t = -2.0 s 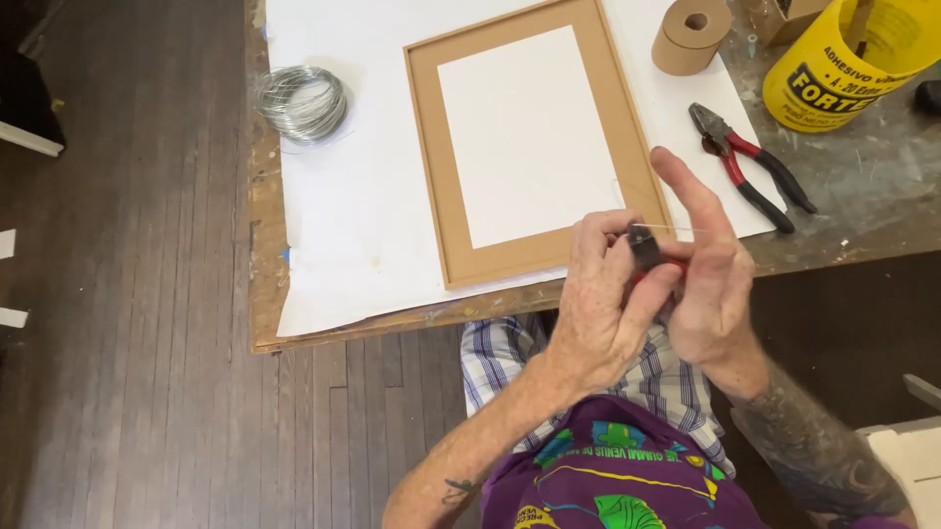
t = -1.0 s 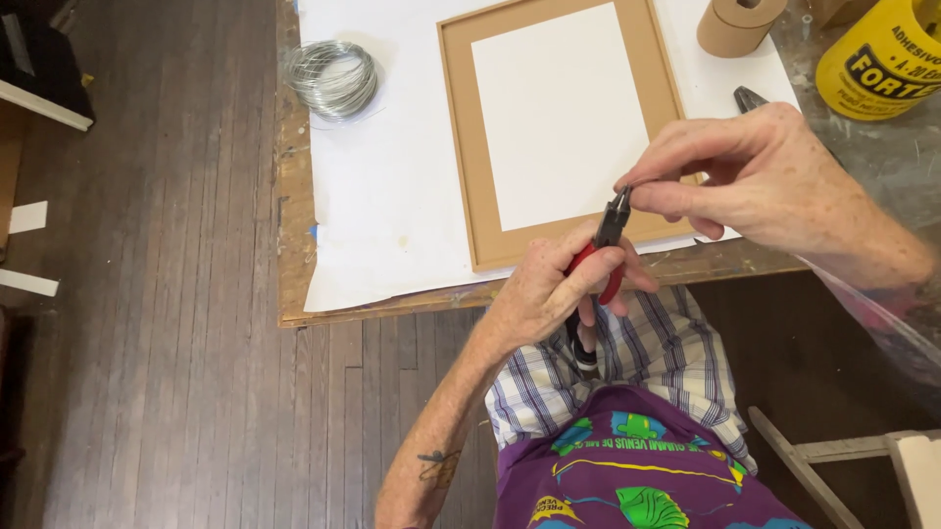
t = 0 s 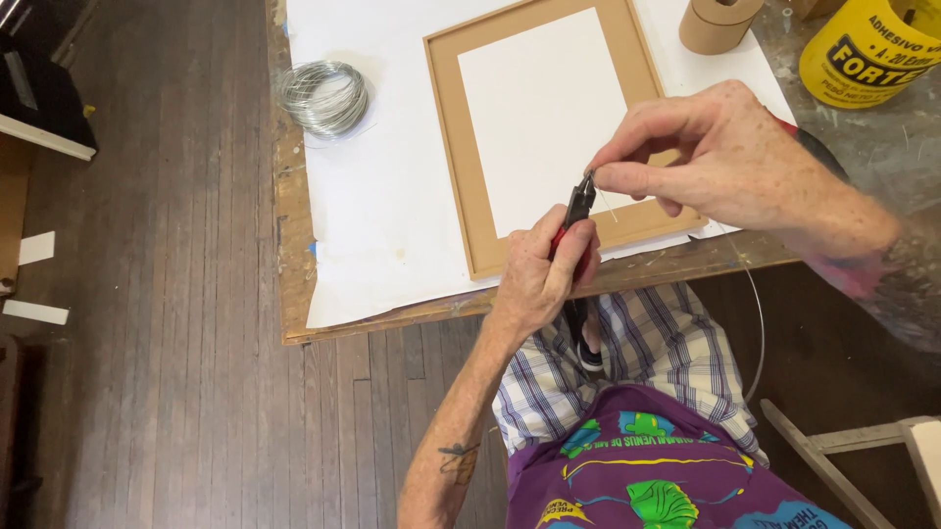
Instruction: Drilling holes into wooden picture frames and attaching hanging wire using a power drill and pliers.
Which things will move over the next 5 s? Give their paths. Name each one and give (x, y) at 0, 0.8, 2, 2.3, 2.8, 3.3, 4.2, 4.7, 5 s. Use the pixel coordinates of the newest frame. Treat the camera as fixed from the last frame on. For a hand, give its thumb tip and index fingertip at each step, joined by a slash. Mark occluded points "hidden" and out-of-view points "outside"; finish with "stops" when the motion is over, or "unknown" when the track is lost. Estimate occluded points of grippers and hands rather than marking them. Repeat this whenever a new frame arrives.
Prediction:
small red-handled pliers: (576, 220) (577, 228) (573, 240) (581, 247) (583, 241) (587, 230) stops
cut length of thin wire: (747, 270) (741, 278) (650, 202) (729, 234) (764, 265) (775, 292) (818, 314) (633, 222) (630, 221)
left hand: (585, 225)/(588, 250) (585, 238)/(591, 253) (582, 245)/(589, 253) (590, 250)/(601, 258) (591, 245)/(596, 273) (597, 238)/(597, 250) (592, 236)/(574, 259) (592, 236)/(579, 256) (582, 238)/(589, 258)
right hand: (599, 176)/(595, 178) (639, 189)/(648, 169) (667, 213)/(668, 207) (630, 255)/(621, 202) (637, 188)/(626, 154) (619, 203)/(618, 183) (634, 197)/(638, 188) (644, 209)/(645, 220) (638, 224)/(629, 217)

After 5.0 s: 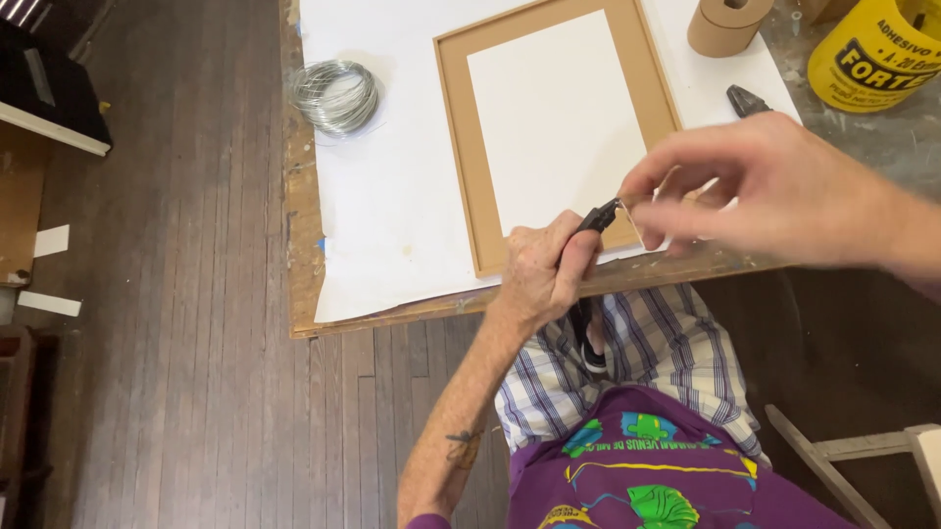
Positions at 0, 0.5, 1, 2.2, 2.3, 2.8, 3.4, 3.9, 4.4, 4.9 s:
small red-handled pliers: (590, 228) (606, 236) (603, 228) (605, 229) (611, 232) (608, 228) (613, 230) (612, 224) (609, 217) (611, 216)
cut length of thin wire: (632, 217) (800, 306) (767, 308) (800, 313) (798, 303) (818, 323) (776, 287) (787, 281) (807, 310) (792, 279)
left hand: (585, 235)/(592, 255) (602, 241)/(605, 265) (597, 233)/(604, 261) (599, 235)/(601, 269) (603, 239)/(602, 273) (600, 236)/(603, 268) (604, 241)/(615, 252) (602, 234)/(609, 261) (598, 226)/(603, 262) (601, 227)/(607, 255)
right hand: (640, 221)/(632, 214) (644, 210)/(646, 228) (642, 204)/(643, 181) (649, 218)/(645, 188) (649, 208)/(650, 219) (651, 205)/(645, 182) (647, 219)/(652, 194) (643, 194)/(641, 215) (654, 193)/(648, 174) (646, 200)/(646, 223)

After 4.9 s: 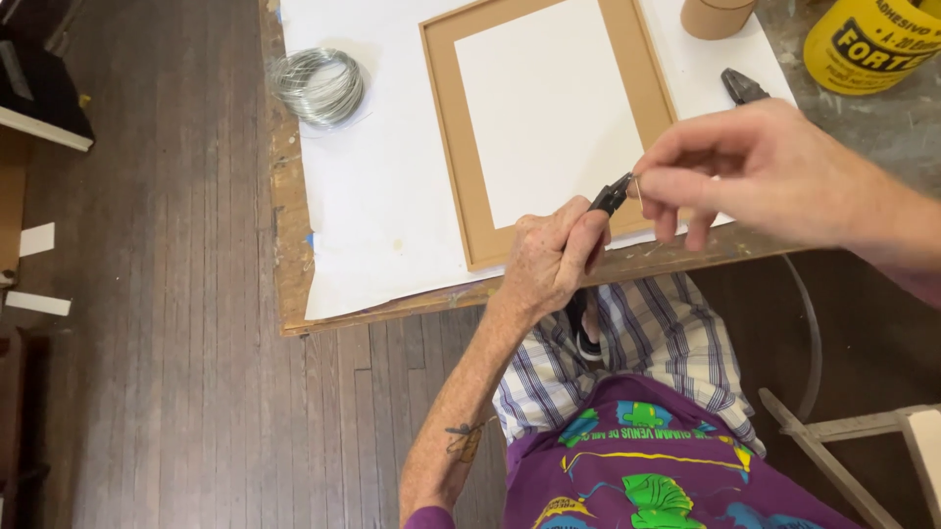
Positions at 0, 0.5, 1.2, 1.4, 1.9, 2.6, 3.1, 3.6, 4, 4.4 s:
small red-handled pliers: (604, 206) (606, 209) (602, 204) (603, 202) (603, 204) (576, 193) (638, 228) (637, 260) (644, 209) (645, 203)
cut length of thin wire: (791, 267) (787, 284) (818, 299) (858, 307) (778, 282) (678, 112) (789, 163) (617, 153) (556, 94) (538, 83)
left hand: (595, 218)/(602, 246) (595, 221)/(603, 247) (591, 216)/(600, 248) (591, 215)/(600, 249) (593, 218)/(606, 247) (561, 219)/(602, 216) (548, 200)/(566, 192) (588, 228)/(582, 239) (606, 195)/(609, 197) (601, 190)/(605, 196)
right hand: (640, 189)/(640, 213) (640, 185)/(643, 185) (643, 173)/(643, 155) (640, 177)/(643, 157) (631, 197)/(643, 170) (686, 240)/(699, 177) (620, 248)/(616, 285) (642, 285)/(598, 287) (637, 224)/(619, 201) (635, 222)/(628, 187)

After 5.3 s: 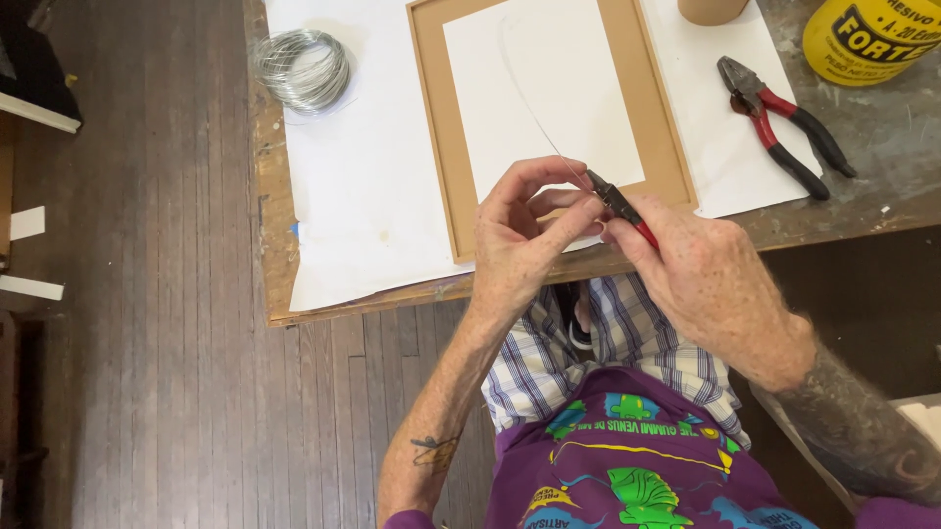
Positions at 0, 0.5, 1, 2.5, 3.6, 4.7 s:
small red-handled pliers: (623, 212) (633, 225) (636, 229) (689, 178) (781, 199) outside
cut length of thin wire: (523, 100) (526, 108) (568, 117) (556, 79) (599, 111) (641, 86)
left hand: (598, 207)/(580, 177) (600, 212)/(584, 182) (601, 220)/(594, 190) (588, 184)/(604, 188) (663, 229)/(649, 205) (672, 226)/(665, 210)
right hand: (613, 236)/(611, 195) (614, 244)/(599, 250) (619, 256)/(610, 258) (645, 217)/(638, 188) (689, 220)/(689, 224) (869, 146)/(885, 182)

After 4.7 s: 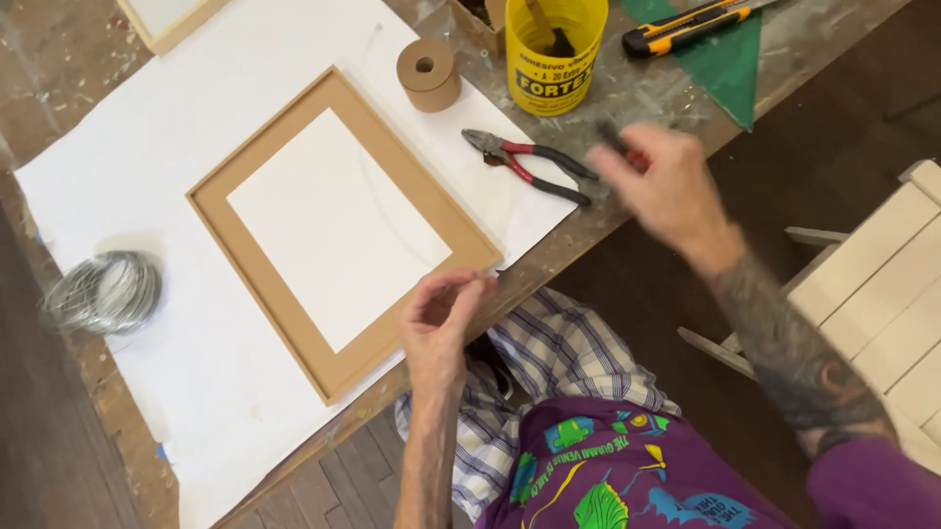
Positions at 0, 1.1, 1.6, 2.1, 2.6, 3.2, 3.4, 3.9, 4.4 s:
small red-handled pliers: (623, 150) (630, 122) stops
large pliers with red and black handles: (525, 160) (505, 148) (441, 203) (442, 211) (461, 259) (405, 236) (409, 236) (427, 240) (439, 232)
cut length of thin wire: (394, 191) (340, 193) (444, 175) (449, 212) (479, 281) (550, 241) (552, 235) (556, 221) (558, 202)
left hand: (483, 285)/(472, 274) (357, 309)/(365, 300) (417, 310)/(433, 293) (384, 310)/(368, 313) (345, 324)/(330, 305) (377, 342)/(372, 331) (392, 332)/(383, 322) (400, 333)/(391, 320) (420, 309)/(416, 305)
right hand: (589, 155)/(618, 173) (515, 169)/(534, 143) (413, 254)/(420, 222) (395, 251)/(410, 214) (431, 279)/(423, 265) (371, 235)/(375, 217) (371, 233)/(374, 213) (377, 226)/(395, 220) (383, 229)/(411, 213)

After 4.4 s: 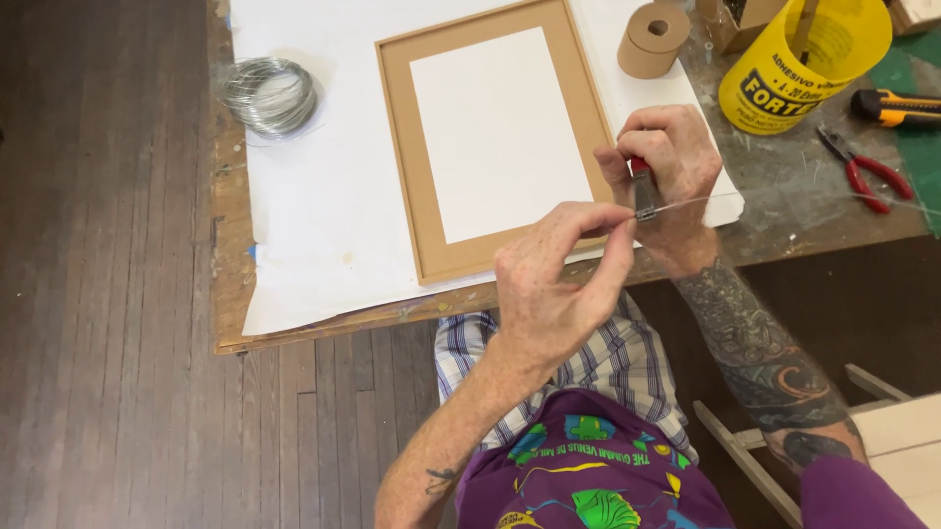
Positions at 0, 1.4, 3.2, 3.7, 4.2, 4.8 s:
large pliers with red and black handles: (641, 176) (649, 199) (684, 138) stops
cut length of thin wire: (794, 195) (818, 217) (523, 98) stops
orange and black power drill: hidden hidden hidden (516, 357) (456, 352) (455, 323)
left hand: (626, 225)/(629, 220) (653, 232)/(643, 227) (413, 279)/(395, 249) (430, 275)/(401, 243) (425, 268)/(392, 246) (424, 274)/(401, 253)
right hand: (599, 148)/(623, 148) (595, 171)/(632, 191) unknown

